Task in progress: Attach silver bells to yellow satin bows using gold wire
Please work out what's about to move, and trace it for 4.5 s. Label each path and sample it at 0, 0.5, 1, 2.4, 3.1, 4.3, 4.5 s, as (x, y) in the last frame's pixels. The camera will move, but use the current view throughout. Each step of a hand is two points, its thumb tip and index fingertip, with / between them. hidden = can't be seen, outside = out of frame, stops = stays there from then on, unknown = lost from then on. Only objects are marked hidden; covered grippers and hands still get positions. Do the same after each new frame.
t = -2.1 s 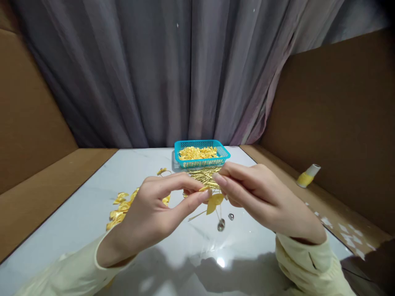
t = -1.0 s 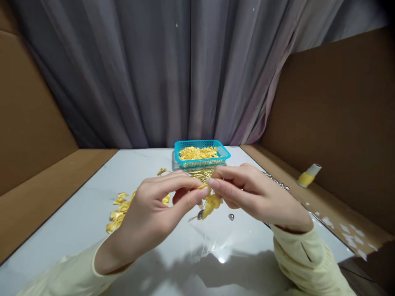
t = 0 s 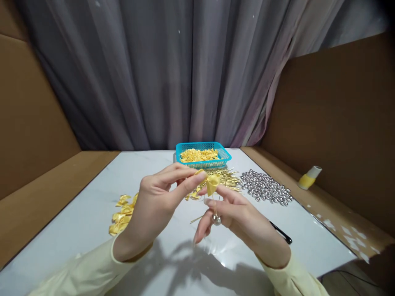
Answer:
yellow satin bow: (210, 183) (213, 188) (215, 193) (218, 196) (223, 196) (211, 186) (209, 185)
silver bell: (217, 220) (204, 198) (199, 205) hidden (217, 225) (200, 197) (200, 196)
left hand: (203, 177)/(204, 188) (209, 180)/(210, 190) (209, 186)/(212, 196) (211, 186)/(217, 194) (215, 190)/(217, 201) (201, 178)/(204, 192) (200, 177)/(201, 194)
right hand: (206, 198)/(199, 197) (233, 171)/(224, 170) (224, 186)/(214, 175) (220, 204)/(209, 208) (209, 209)/(211, 219) (196, 236)/(193, 250) (192, 243)/(191, 258)

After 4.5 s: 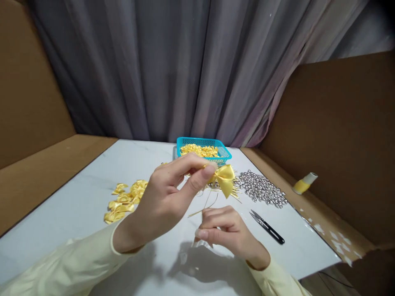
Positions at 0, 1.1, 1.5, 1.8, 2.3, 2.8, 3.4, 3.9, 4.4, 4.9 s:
yellow satin bow: (223, 177) (218, 181) (221, 185) (222, 186) (222, 188) (228, 188) (239, 200) (243, 208) (242, 211) (229, 218)
silver bell: (213, 187) (212, 186) (214, 193) (214, 192) (216, 193) (222, 188) (233, 206) (234, 214) (237, 215) (233, 219)
left hand: (214, 168)/(215, 185) (213, 173)/(213, 187) (216, 175)/(217, 192) (216, 178)/(218, 194) (222, 176)/(220, 203) (225, 178)/(223, 198) (230, 195)/(232, 206) (239, 203)/(234, 219) (239, 205)/(230, 226) (237, 225)/(222, 232)
right hand: (197, 234)/(194, 249) (280, 285)/outside (305, 262)/(298, 291) (310, 295)/outside (271, 261)/(278, 292) outside (259, 218)/(244, 201) (231, 221)/(232, 207) (231, 217)/(233, 211) (224, 234)/(227, 221)

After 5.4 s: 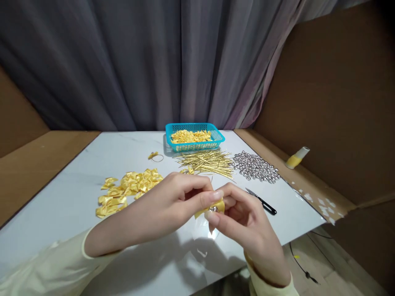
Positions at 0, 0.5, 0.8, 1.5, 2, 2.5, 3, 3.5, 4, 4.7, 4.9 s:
yellow satin bow: (214, 206) (210, 203) (208, 203) (214, 203) (215, 202) (211, 221) (223, 193) (225, 186) (221, 181) (220, 180) (220, 184)
silver bell: (214, 210) (210, 208) (210, 208) (218, 208) (219, 207) (211, 227) hidden hidden hidden (216, 185) (214, 188)
left hand: (223, 194)/(200, 215) (220, 189)/(204, 209) (218, 193)/(199, 212) (219, 189)/(205, 214) (218, 193)/(201, 216) (223, 212)/(202, 230) (228, 197)/(218, 213) (230, 192)/(225, 203) (225, 189)/(219, 191) (219, 190)/(213, 205) (220, 193)/(209, 211)
right hand: (202, 223)/(211, 211) (223, 192)/(217, 201) (208, 224)/(217, 228) (212, 213)/(209, 223) (215, 215)/(213, 223) (221, 211)/(218, 208) (228, 191)/(228, 210) (229, 185)/(216, 190) (222, 181)/(221, 190) (223, 177)/(225, 187) (222, 180)/(225, 191)

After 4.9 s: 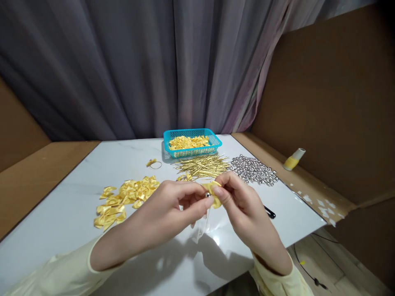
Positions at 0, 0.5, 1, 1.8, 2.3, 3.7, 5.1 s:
yellow satin bow: (214, 191) (216, 191) (218, 192) (218, 193) (219, 191) (231, 197) (217, 201)
silver bell: (207, 195) (211, 192) (214, 191) hidden hidden (232, 203) (217, 211)
yellow satin bow with bell: (184, 178) (184, 178) (184, 178) (184, 178) (184, 178) (186, 186) (197, 202)
left hand: (213, 200)/(203, 218) (216, 196)/(216, 202) (218, 194)/(219, 206) (218, 197)/(222, 209) (220, 195)/(211, 215) (188, 194)/(184, 190) (202, 217)/(194, 207)
right hand: (214, 186)/(218, 197) (217, 181)/(218, 191) (218, 186)/(228, 208) (218, 186)/(228, 206) (218, 187)/(227, 204) (227, 196)/(234, 207) (222, 206)/(208, 203)

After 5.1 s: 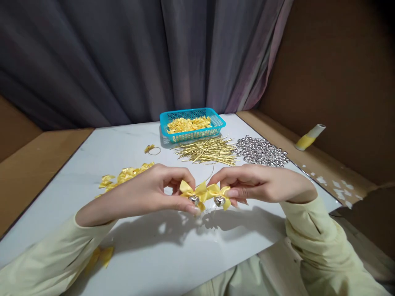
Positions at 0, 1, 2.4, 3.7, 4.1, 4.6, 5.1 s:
yellow satin bow: (218, 194) (217, 168) (180, 173) (175, 206) stops
silver bell: (218, 201) (211, 173) hidden (168, 205) (168, 205) (168, 205) hidden
yellow satin bow with bell: (194, 193) (179, 157) stops
gold wire: (210, 174) (210, 174) (210, 174) (199, 181) (195, 179) (193, 172) (201, 194)
left hand: (200, 212)/(191, 199) (204, 177)/(200, 180) (187, 167)/(187, 181) (196, 182)/(200, 180) (184, 163)/(187, 164) (190, 169)/(185, 170) (198, 188)/(191, 193)
right hand: (225, 198)/(208, 195) (221, 172)/(228, 159) (229, 199)/(227, 205) (199, 183)/(201, 174) (216, 188)/(202, 186) (217, 170)/(214, 177) (211, 184)/(207, 184)

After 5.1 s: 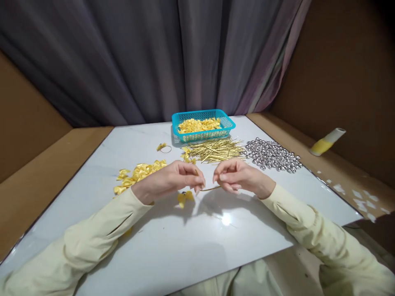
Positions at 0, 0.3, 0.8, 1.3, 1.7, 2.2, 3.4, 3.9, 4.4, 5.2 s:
gold wire: (210, 188) (214, 197) (217, 202) (218, 204) (218, 207) (217, 210) (217, 213) (218, 201) stops
left hand: (207, 182)/(200, 188) (211, 200)/(213, 200) (213, 204)/(211, 208) (217, 207)/(211, 212) (217, 209)/(215, 217) (217, 213)/(215, 220) (217, 215)/(213, 224) (216, 202)/(214, 212) (214, 199)/(212, 210) (215, 203)/(213, 215)
right hand: (220, 180)/(216, 180) (224, 197)/(220, 197) (225, 205)/(222, 208) (225, 206)/(222, 210) (223, 209)/(222, 213) (222, 212)/(219, 215) (221, 214)/(220, 220) (222, 202)/(222, 207) (223, 204)/(222, 208) (218, 201)/(219, 210)

